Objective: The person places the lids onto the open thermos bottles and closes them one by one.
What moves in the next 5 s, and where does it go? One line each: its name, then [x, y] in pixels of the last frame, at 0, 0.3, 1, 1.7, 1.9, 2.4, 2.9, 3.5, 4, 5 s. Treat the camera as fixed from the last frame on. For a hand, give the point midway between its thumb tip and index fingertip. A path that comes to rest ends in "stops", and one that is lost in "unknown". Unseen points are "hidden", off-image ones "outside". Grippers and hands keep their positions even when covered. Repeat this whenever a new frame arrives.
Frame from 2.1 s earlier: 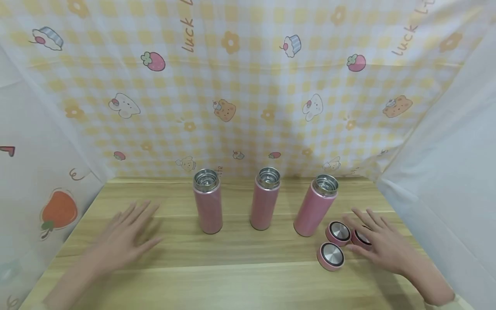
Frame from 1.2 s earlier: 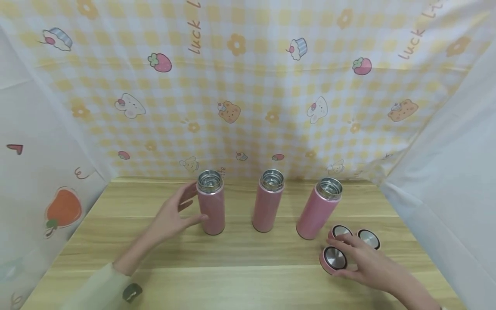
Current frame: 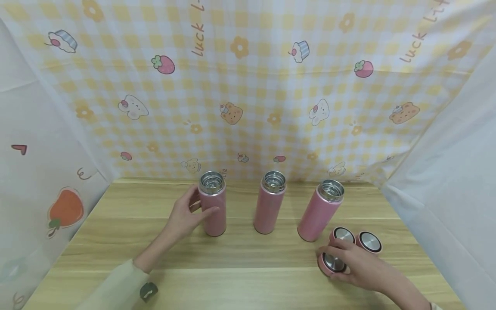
pink thermos lid with steel top: [332, 263] [329, 262] [320, 259] [309, 256] [306, 255] [300, 251] [294, 248] [287, 244] [282, 241] [272, 237]
right hand: [322, 269] [320, 266] [310, 263] [299, 261] [296, 260] [291, 256] [285, 252] [278, 248] [272, 245] [263, 243]

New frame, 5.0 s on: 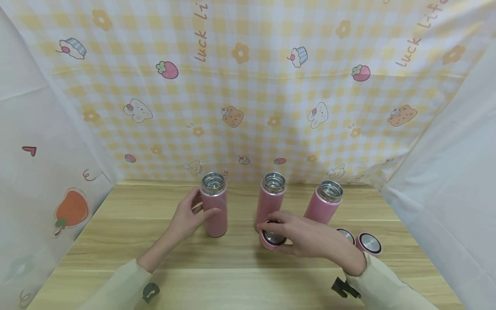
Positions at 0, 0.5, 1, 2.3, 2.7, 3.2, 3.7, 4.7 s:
pink thermos lid with steel top: [272, 237] [268, 232] [263, 227] [241, 205] [235, 190] [227, 178] [216, 170] [210, 183]
right hand: [263, 242] [258, 238] [253, 233] [229, 213] [223, 196] [216, 184] [206, 172] [201, 187]

